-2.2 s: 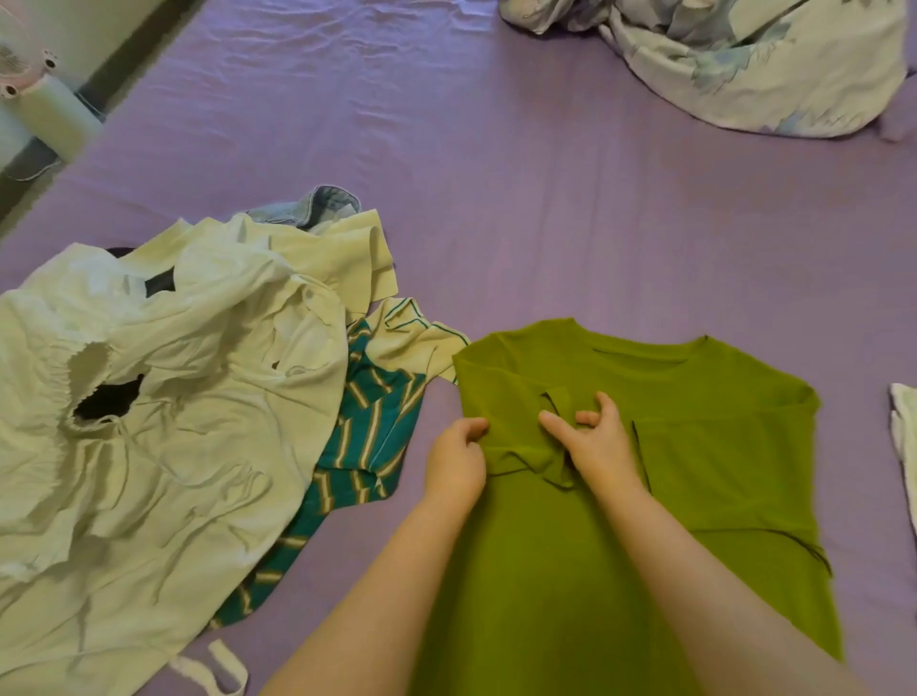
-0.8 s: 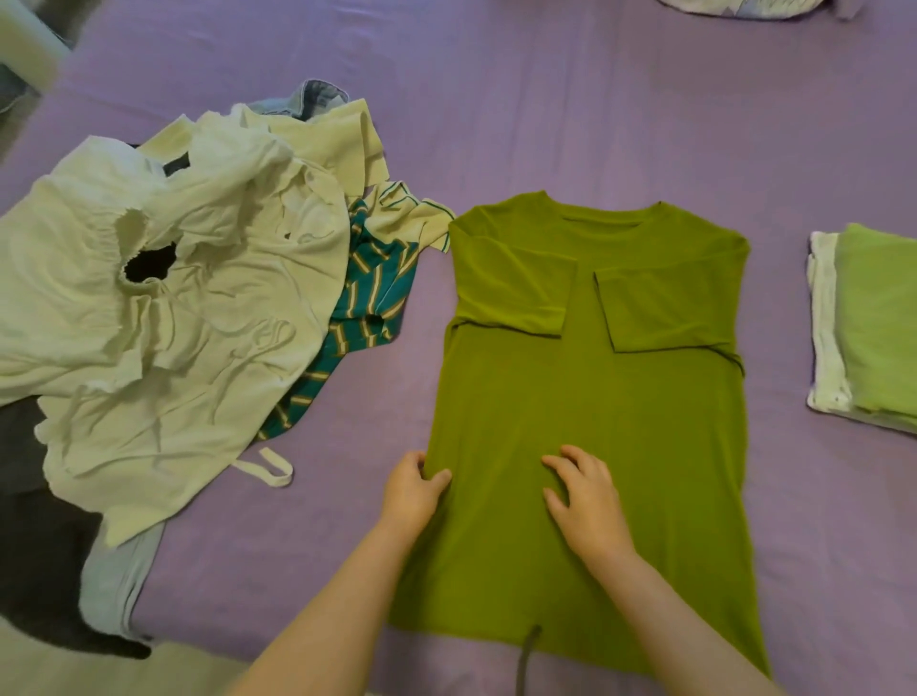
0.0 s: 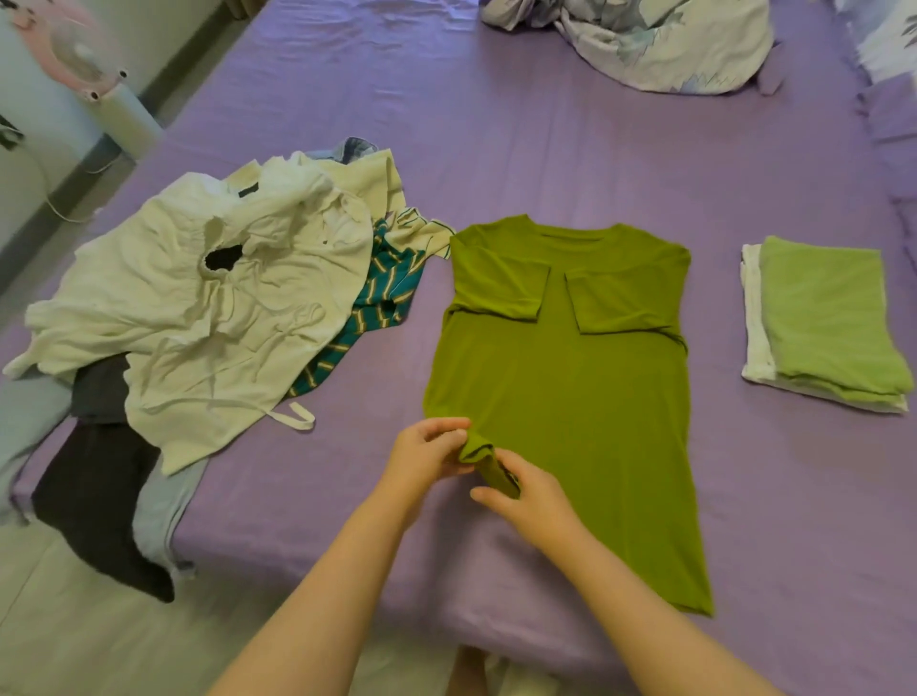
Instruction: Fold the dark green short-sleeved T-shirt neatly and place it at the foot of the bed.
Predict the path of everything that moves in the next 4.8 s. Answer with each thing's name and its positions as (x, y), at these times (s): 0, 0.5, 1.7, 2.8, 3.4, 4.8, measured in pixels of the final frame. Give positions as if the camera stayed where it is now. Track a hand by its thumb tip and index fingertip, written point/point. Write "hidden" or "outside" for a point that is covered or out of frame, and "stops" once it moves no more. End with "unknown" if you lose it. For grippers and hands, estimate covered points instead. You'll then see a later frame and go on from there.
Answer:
dark green T-shirt: (573, 387) (576, 355) (561, 336) (543, 348) (531, 346) (518, 324)
left hand: (460, 440)/(466, 428) (486, 332)/(479, 340) (461, 215)/(459, 229) (620, 268)/(600, 256) (661, 269)/(652, 249) (489, 279)/(457, 283)
right hand: (472, 491)/(473, 458) (530, 403)/(531, 401) (595, 218)/(607, 232) (667, 243)/(674, 236) (655, 293)/(672, 288) (545, 308)/(547, 293)

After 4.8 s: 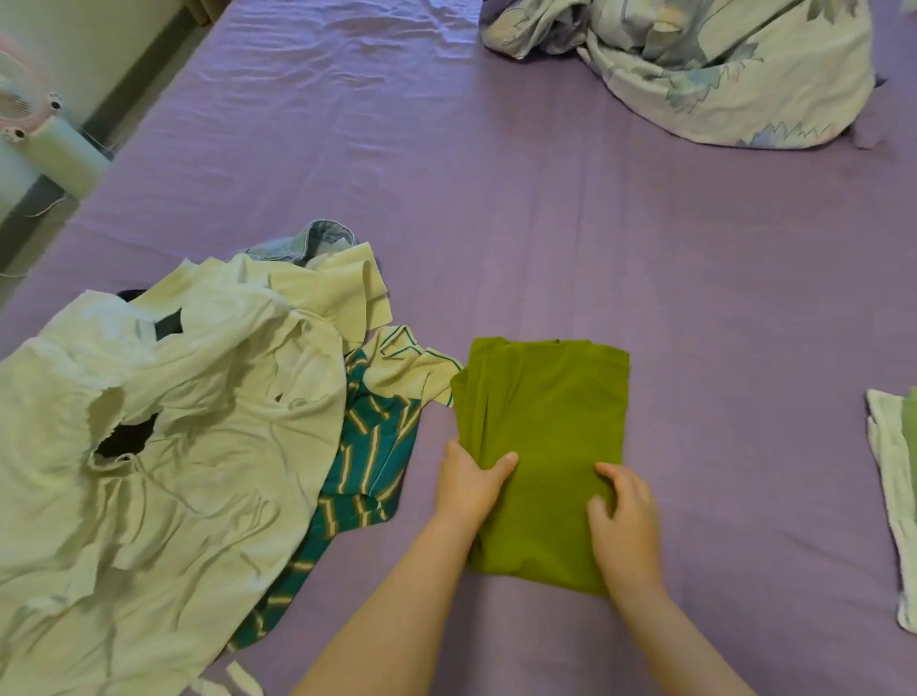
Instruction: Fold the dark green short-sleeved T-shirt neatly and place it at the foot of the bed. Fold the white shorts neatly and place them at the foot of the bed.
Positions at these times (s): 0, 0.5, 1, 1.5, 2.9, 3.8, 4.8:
dark green T-shirt: (545, 459) (574, 491) (821, 535) outside (902, 470) stops
white shorts: (57, 459) (57, 459) (57, 459) (57, 459) (57, 459) (57, 459) outside
left hand: (514, 453)/(467, 441) (542, 452)/(544, 443) (908, 497)/(913, 476) outside outside outside (27, 475)/(49, 456)
right hand: (598, 501)/(597, 470) (640, 486)/(636, 470) outside outside outside outside (59, 445)/(90, 438)

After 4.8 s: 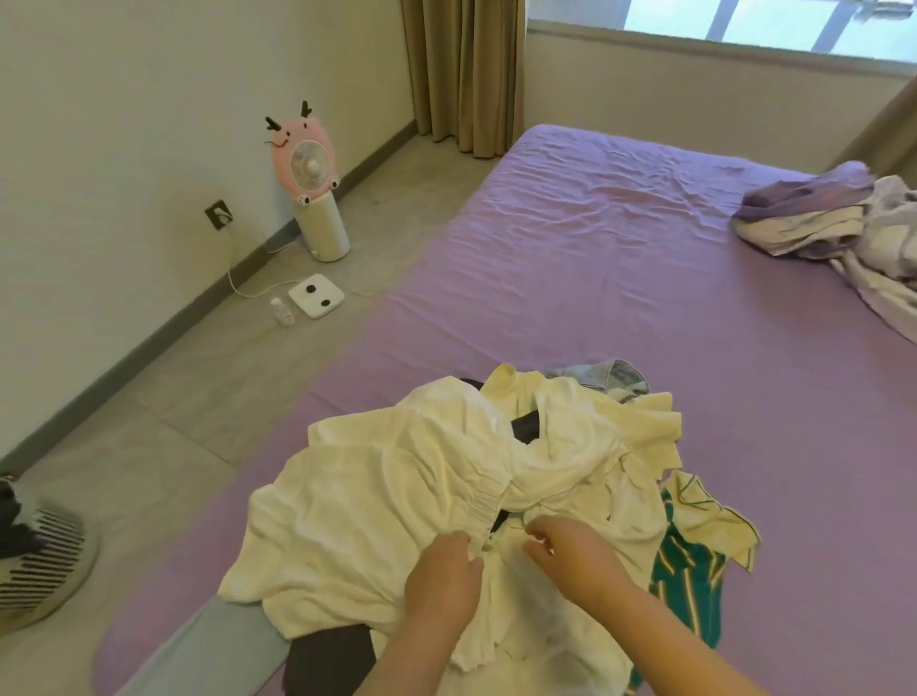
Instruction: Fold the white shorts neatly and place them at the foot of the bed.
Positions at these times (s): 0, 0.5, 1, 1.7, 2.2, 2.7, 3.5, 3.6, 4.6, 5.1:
white shorts: (394, 509) (390, 513) (421, 585) outside hidden hidden hidden hidden hidden outside
left hand: (478, 545)/(468, 526) (438, 491)/(445, 489) (494, 437)/(468, 475) unknown
right hand: (524, 534)/(521, 527) (475, 494)/(495, 455) (512, 486)/(533, 425) unknown

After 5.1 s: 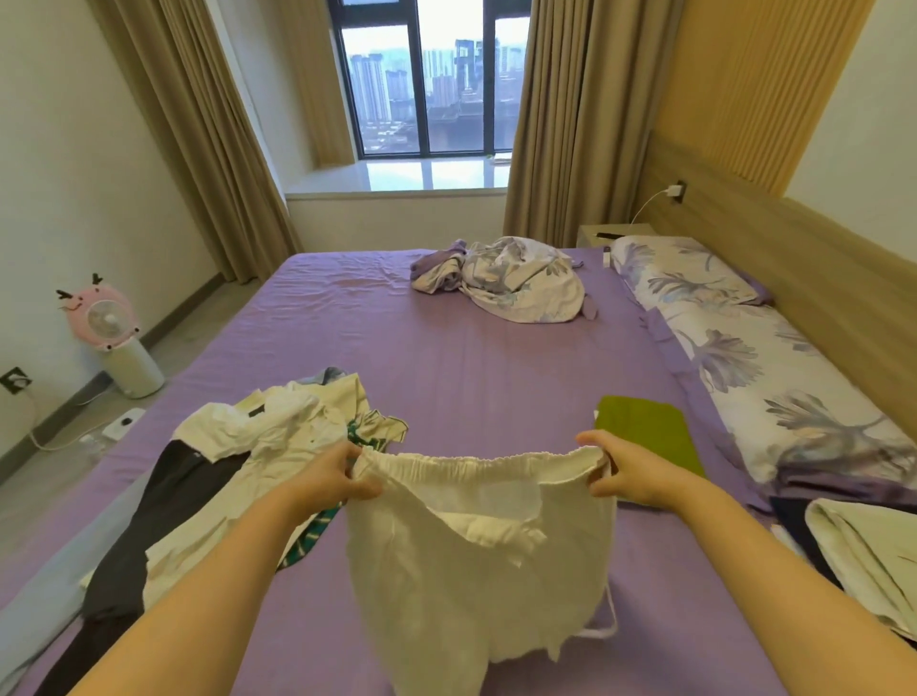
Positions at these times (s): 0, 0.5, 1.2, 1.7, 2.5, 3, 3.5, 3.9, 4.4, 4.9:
white shorts: (480, 563) (451, 522) (474, 511) (485, 503) (486, 503) (487, 504) (487, 509) (487, 509) (486, 506) (486, 500)
left hand: (383, 487)/(372, 470) (384, 443)/(395, 450) (428, 439)/(428, 445) (430, 429)/(428, 430) (518, 463)/(515, 463) (512, 457)/(514, 451) (515, 466)/(519, 458) (518, 464)/(517, 464) (517, 465)/(511, 464) (522, 457)/(521, 453)
right hand: (595, 491)/(574, 452) (550, 451)/(568, 465) (534, 462)/(532, 461) (540, 440)/(539, 444) (526, 453)/(523, 457) (531, 458)/(524, 460) (525, 465)/(525, 465) (523, 464)/(523, 467) (524, 463)/(532, 471) (521, 454)/(521, 456)

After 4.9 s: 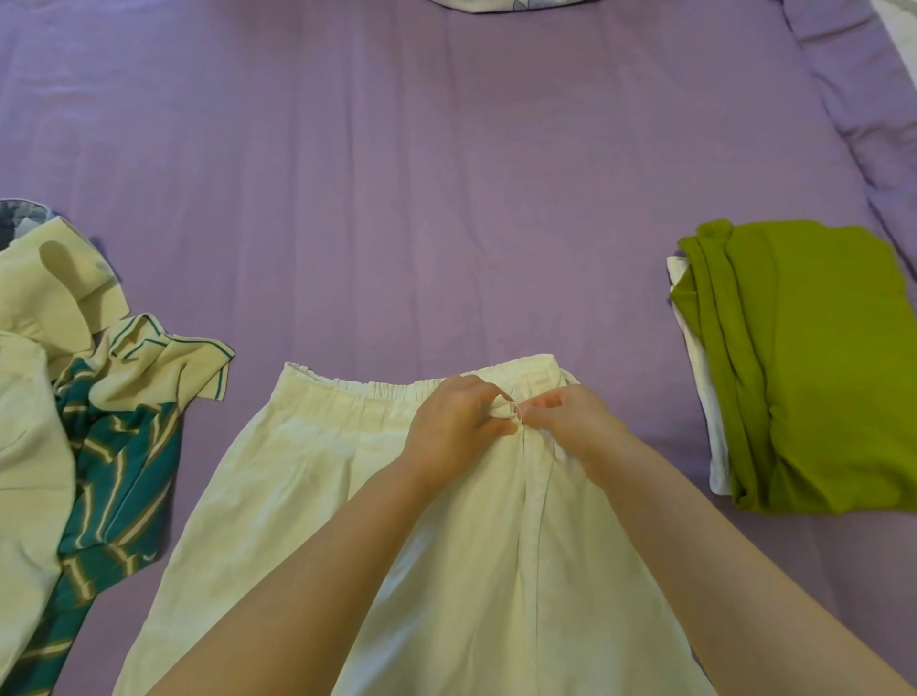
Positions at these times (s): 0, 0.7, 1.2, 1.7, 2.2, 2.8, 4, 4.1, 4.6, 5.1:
left hand: (512, 414)/(509, 396) (505, 417)/(502, 407) (513, 412)/(502, 404) (512, 417)/(476, 427) (517, 422)/(507, 421) (486, 411)/(466, 434) (503, 388)/(502, 379) (503, 389)/(497, 383) (486, 397)/(489, 399) (507, 405)/(493, 406)
right hand: (510, 407)/(512, 418) (517, 415)/(538, 423) (518, 417)/(532, 427) (516, 427)/(512, 421) (526, 428)/(524, 425) (513, 379)/(510, 404) (514, 396)/(513, 409) (502, 397)/(500, 411) (513, 401)/(507, 407) (513, 400)/(506, 406)

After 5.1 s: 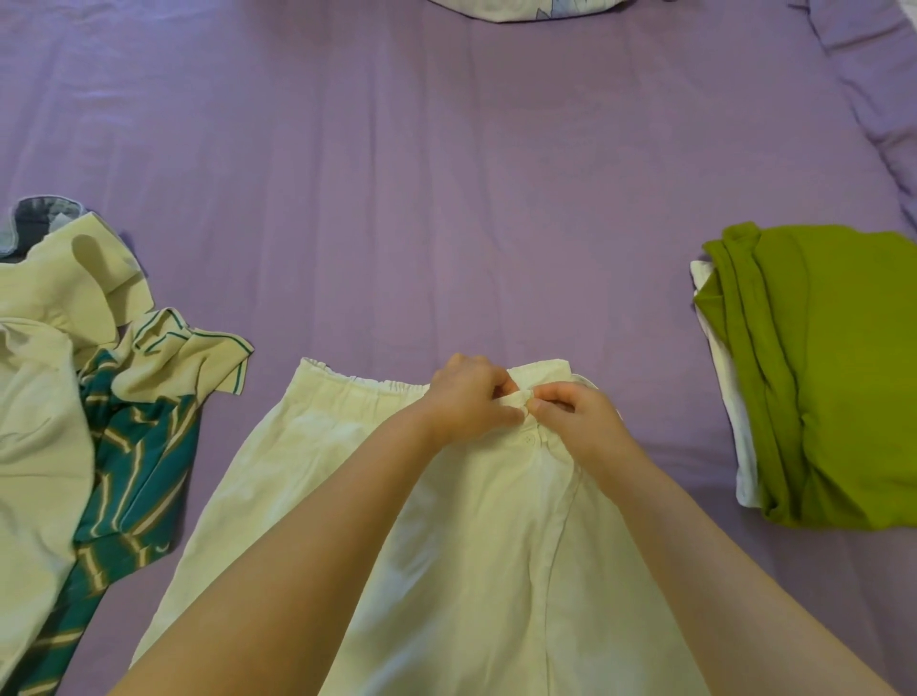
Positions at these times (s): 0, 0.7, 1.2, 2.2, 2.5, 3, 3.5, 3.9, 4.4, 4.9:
white shorts: (451, 552) (421, 585) (432, 614) (418, 621) outside (395, 667) outside (470, 693) (522, 665) (572, 638)
left hand: (525, 407)/(510, 408) (343, 463)/(311, 408) (225, 550)/(223, 544) (145, 690)/(138, 694) outside (129, 683)/(110, 633) (134, 596)/(234, 604) (292, 532)/(335, 470) (428, 403)/(437, 403) (562, 357)/(578, 330)
right hand: (531, 402)/(524, 408) (461, 465)/(473, 399) (409, 656)/(449, 574) outside outside outside/(381, 694) outside/(249, 604) (376, 685)/(368, 611) (642, 615)/(638, 596) (739, 631)/(736, 576)

